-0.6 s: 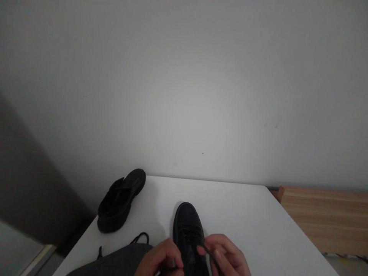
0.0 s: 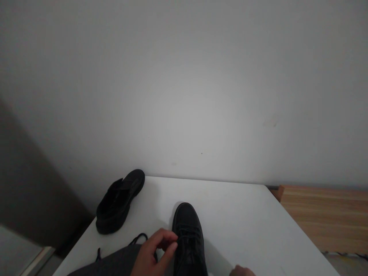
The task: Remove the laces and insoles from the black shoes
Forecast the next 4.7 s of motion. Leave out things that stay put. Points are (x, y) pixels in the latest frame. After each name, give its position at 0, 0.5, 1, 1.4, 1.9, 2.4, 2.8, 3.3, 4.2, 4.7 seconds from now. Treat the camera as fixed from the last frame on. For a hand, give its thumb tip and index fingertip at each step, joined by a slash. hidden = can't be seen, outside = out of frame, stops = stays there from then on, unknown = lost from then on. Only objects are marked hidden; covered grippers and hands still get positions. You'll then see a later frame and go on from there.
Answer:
left hand: (176, 242)/(178, 241) (177, 243)/(178, 247) (175, 242)/(177, 246) (173, 239)/(175, 242) (177, 250)/(177, 239) (169, 235)/(172, 237) (169, 236)/(169, 244) (167, 263)/outside (175, 234)/(178, 237) (175, 235)/(176, 237)

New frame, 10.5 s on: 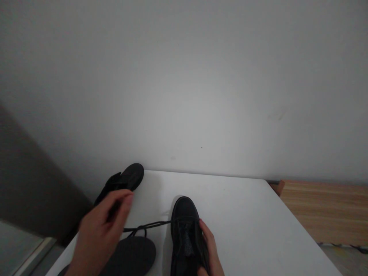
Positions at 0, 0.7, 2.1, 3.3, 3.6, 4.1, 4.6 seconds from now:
black shoelace: (144, 226) (167, 226) (163, 210) (160, 216) (153, 220) (188, 221) (166, 225)
left hand: (146, 205)/(146, 198) (172, 228)/(177, 219) (172, 197)/(173, 200) (162, 202)/(164, 207) (147, 200)/(146, 206) (184, 224)/(192, 215) unknown
right hand: (195, 265)/(200, 224) (194, 260)/(201, 224) (194, 262)/(199, 224) (200, 220)/(197, 221) (205, 218)/(202, 221) (198, 230)/(193, 230) (215, 231)/(209, 232)

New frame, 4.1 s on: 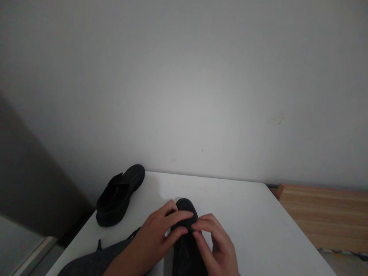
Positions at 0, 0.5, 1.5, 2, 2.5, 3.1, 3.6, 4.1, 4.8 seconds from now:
black shoelace: (187, 222) (164, 227) (121, 236) stops
right hand: (197, 232)/(192, 232) (214, 233)/(208, 234) (200, 258)/(197, 231) (200, 255)/(199, 235) (200, 252)/(200, 236) (205, 251)/(200, 237) (203, 250)/(200, 237) (203, 250)/(200, 238) (207, 250)/(201, 236)

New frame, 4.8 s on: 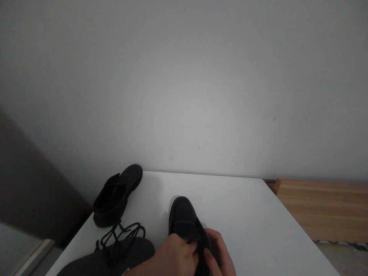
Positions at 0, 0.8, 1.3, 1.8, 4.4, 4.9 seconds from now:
dark gray insole: hidden (192, 256) (196, 257) (189, 263) hidden (102, 247)
left hand: (195, 262)/(195, 259) (205, 272)/(203, 261) (196, 261)/(193, 262) (185, 256)/(190, 258) unknown

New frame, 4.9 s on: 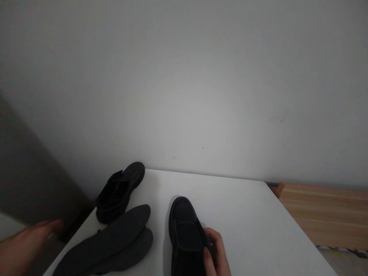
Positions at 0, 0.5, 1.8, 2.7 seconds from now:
black shoe: (187, 238) (187, 237) (145, 198) (144, 193)
dark gray insole: (103, 242) (104, 240) (102, 254) (108, 251)
dark gray insole: (118, 259) (131, 254) (126, 268) (125, 261)

